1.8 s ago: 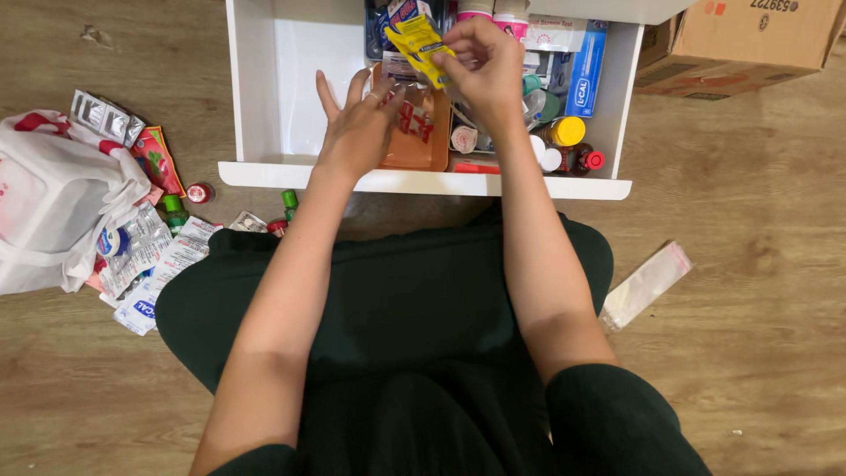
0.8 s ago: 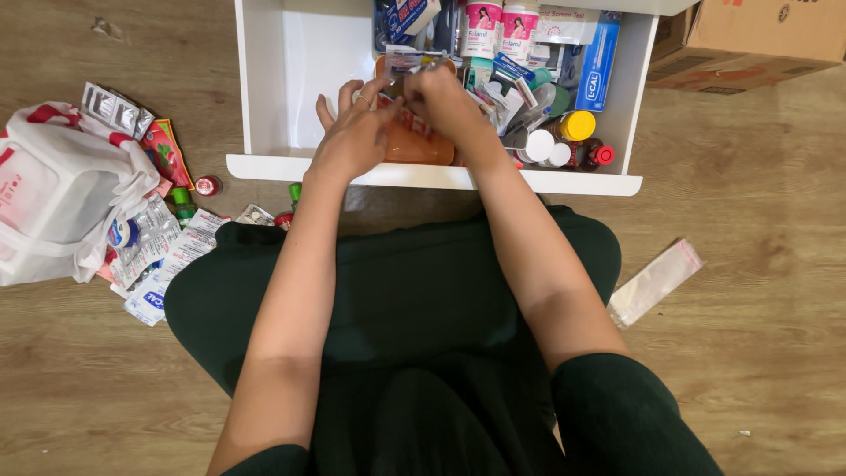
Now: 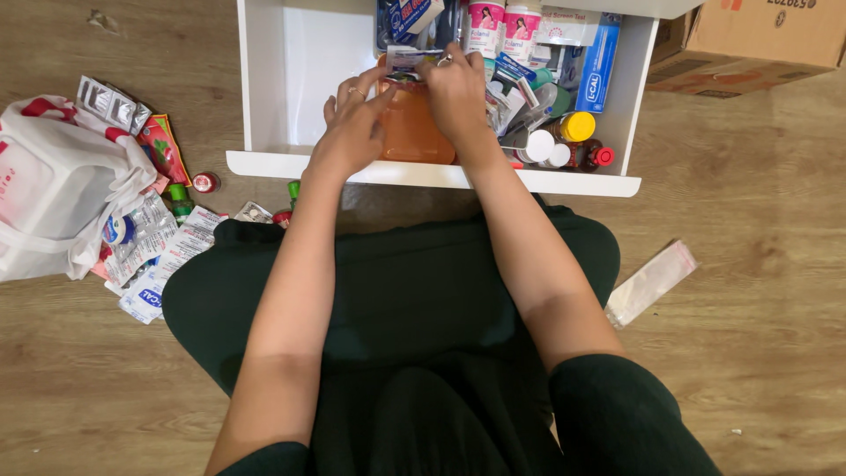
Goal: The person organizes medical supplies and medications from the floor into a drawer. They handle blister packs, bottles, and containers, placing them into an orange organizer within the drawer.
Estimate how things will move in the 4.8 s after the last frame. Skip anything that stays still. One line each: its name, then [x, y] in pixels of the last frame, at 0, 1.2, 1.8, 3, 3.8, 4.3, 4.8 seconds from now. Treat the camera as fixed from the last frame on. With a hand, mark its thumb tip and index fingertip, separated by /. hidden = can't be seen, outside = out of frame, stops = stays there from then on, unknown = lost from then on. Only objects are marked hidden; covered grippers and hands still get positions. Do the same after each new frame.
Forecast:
silver eight-pill foil strip: [141, 239] [141, 239] [141, 239] [154, 229] [59, 243] [271, 182] [133, 281]
small red pill blister pack: [403, 79] [417, 97] [435, 97] stops
left hand: [371, 134]/[394, 93] [370, 135]/[401, 102] [371, 107]/[394, 86] [164, 222]/[138, 245] [98, 230]/[62, 230] [264, 174]/[263, 160] [148, 284]/[143, 273]
right hand: [432, 78]/[421, 70] [473, 55]/[462, 39] [455, 48]/[444, 33] [158, 230]/[140, 222] [319, 149]/[307, 129] [373, 154]/[367, 112] [212, 236]/[196, 186]

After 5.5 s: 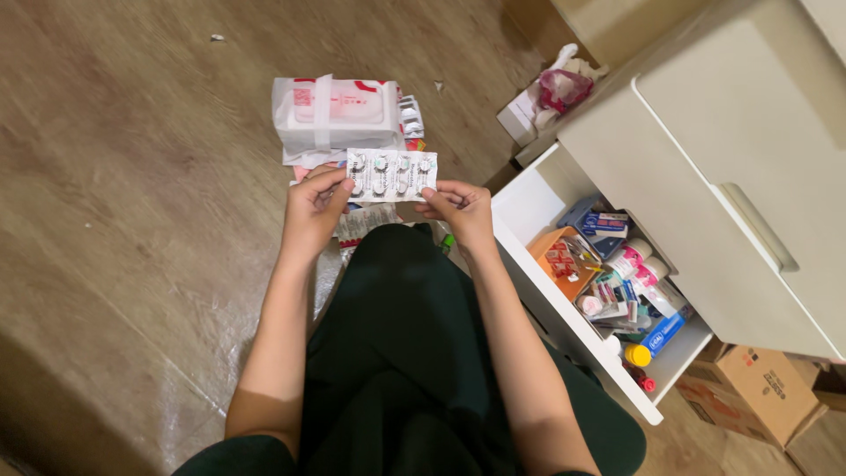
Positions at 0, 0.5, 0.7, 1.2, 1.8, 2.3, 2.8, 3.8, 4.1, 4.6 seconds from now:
silver eight-pill foil strip: [391, 176] [523, 183] [609, 213] [670, 244] [635, 244] [620, 241] [618, 230] [615, 239] [615, 249] [615, 248]
left hand: [352, 184]/[353, 172] [472, 189]/[481, 161] [550, 204]/[556, 183] [618, 233]/[622, 218] [589, 233]/[596, 223] [588, 246]/[590, 237] [582, 221]/[591, 222] [594, 243]/[596, 230] stops
right hand: [428, 192]/[424, 186] [545, 212]/[540, 205] [620, 249]/[616, 241] [671, 277]/[669, 266] [638, 274]/[640, 263] [617, 265]/[620, 254] [626, 264]/[628, 253] [609, 262]/[616, 253] [627, 260]/[642, 247] [626, 260]/[626, 256]

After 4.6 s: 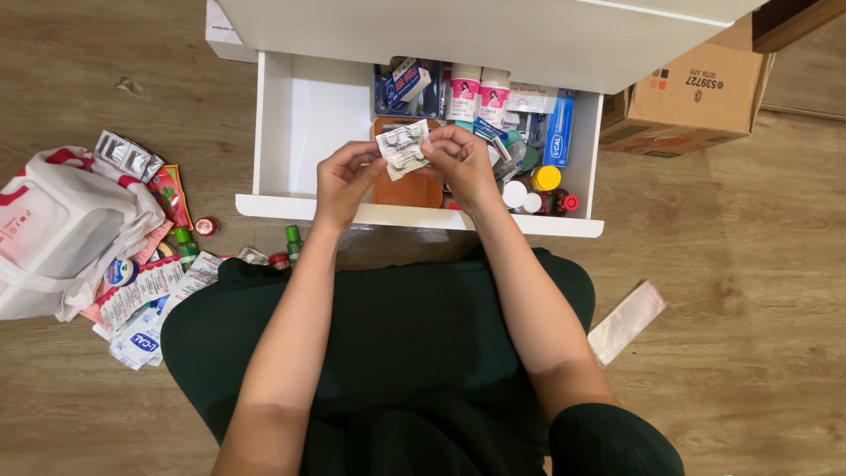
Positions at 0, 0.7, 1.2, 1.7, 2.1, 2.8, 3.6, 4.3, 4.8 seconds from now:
silver eight-pill foil strip: [403, 148] [443, 119] [421, 146] [408, 146] [402, 144] [401, 147] [408, 141] stops
red-edged ten-pill foil strip: [139, 292] [139, 292] [139, 292] [139, 292] [139, 292] [139, 292] [139, 292] [139, 292] [169, 274]
small red pill blister pack: hidden [411, 164] [418, 165] [420, 166] hidden hidden [408, 156] [392, 170] [380, 180]
left hand: [384, 163]/[382, 147] [388, 159]/[395, 144] [389, 187]/[403, 156] [388, 189]/[404, 159] [384, 180]/[402, 154] [386, 188]/[404, 171] [387, 180]/[405, 161] [364, 166]/[369, 160] [179, 282]/[182, 268]
right hand: [427, 145]/[426, 139] [463, 124]/[467, 111] [438, 143]/[433, 132] [424, 150]/[418, 139] [422, 154]/[412, 148] [424, 157]/[417, 156] [463, 138]/[439, 120] [390, 171]/[357, 156] [247, 241]/[194, 241]

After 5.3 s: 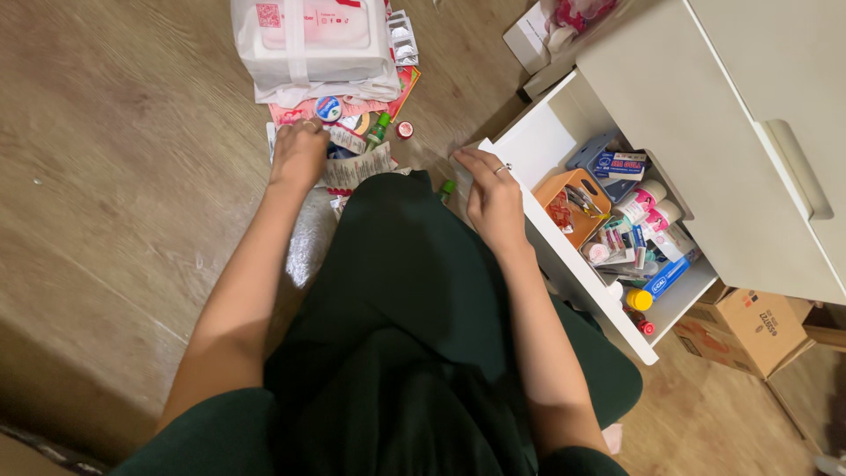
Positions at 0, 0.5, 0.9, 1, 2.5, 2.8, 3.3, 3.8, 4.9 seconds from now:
red-edged ten-pill foil strip: [341, 136] [407, 125] [590, 156] [599, 163] [649, 227] [650, 229] [648, 227] [650, 228] [655, 215]
left hand: [317, 145]/[324, 140] [388, 115]/[385, 105] [549, 156]/[549, 144] [562, 166]/[563, 153] [582, 203]/[583, 200] [581, 205]/[581, 201] [578, 202]/[573, 199] [580, 202]/[574, 194] [576, 186]/[582, 173]
right hand: [480, 182]/[458, 154] [522, 208]/[505, 180] [583, 217]/[579, 200] [601, 219]/[595, 200] [656, 254]/[676, 239] [658, 254]/[676, 241] [656, 254]/[673, 241] [658, 255]/[675, 242] [659, 254]/[668, 250]

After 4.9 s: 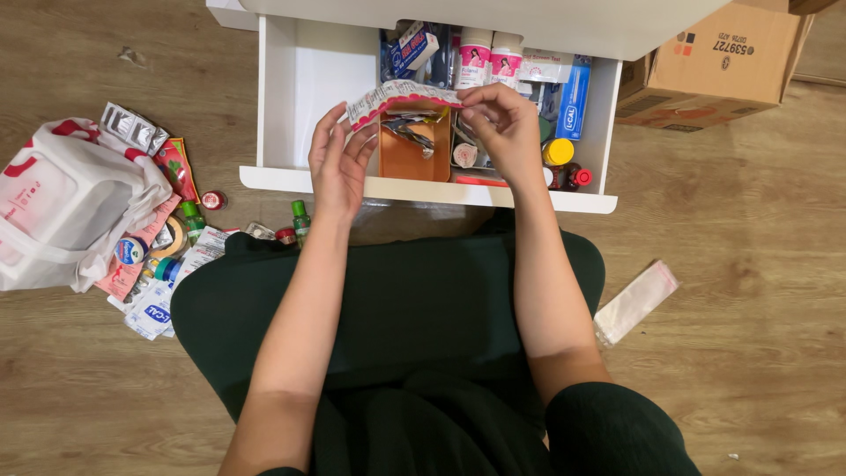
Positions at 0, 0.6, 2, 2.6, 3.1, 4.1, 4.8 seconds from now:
red-edged ten-pill foil strip: [403, 97] [416, 111] [408, 128] [369, 121] [395, 153] [403, 129] [404, 139]
left hand: [338, 128]/[341, 107] [376, 144]/[349, 104] [355, 142]/[348, 125] [351, 136]/[353, 123] [380, 148]/[386, 136] [392, 157]/[395, 148] [389, 155]/[392, 146]
right hand: [465, 114]/[466, 104] [459, 117]/[474, 91] [443, 124]/[442, 106] [411, 149]/[403, 140] [419, 150]/[416, 133] [436, 123]/[442, 106] [411, 153]/[412, 113]

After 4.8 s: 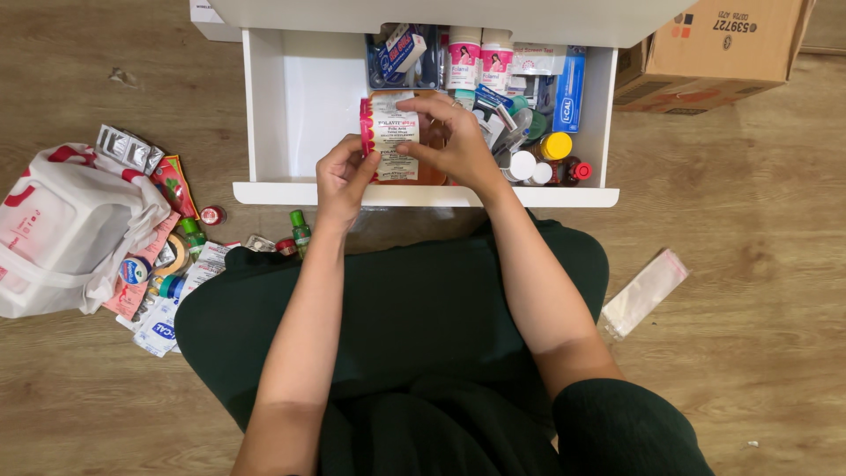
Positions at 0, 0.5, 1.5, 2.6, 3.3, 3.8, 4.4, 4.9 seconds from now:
red-edged ten-pill foil strip: [391, 138] [399, 150] [413, 157] [410, 163] [409, 165] [406, 166] [408, 165] [398, 139]
left hand: [378, 155]/[381, 145] [379, 155]/[354, 116] [390, 161]/[385, 138] [383, 161]/[385, 148] [382, 160]/[384, 150] [385, 159]/[383, 148] [385, 158]/[383, 150] [372, 145]/[364, 135]
right hand: [399, 151]/[397, 110] [403, 144]/[409, 131] [401, 135]/[399, 130] [397, 146]/[391, 141] [397, 150]/[389, 140] [394, 152]/[384, 141] [398, 140]/[397, 142] [412, 133]/[408, 121]

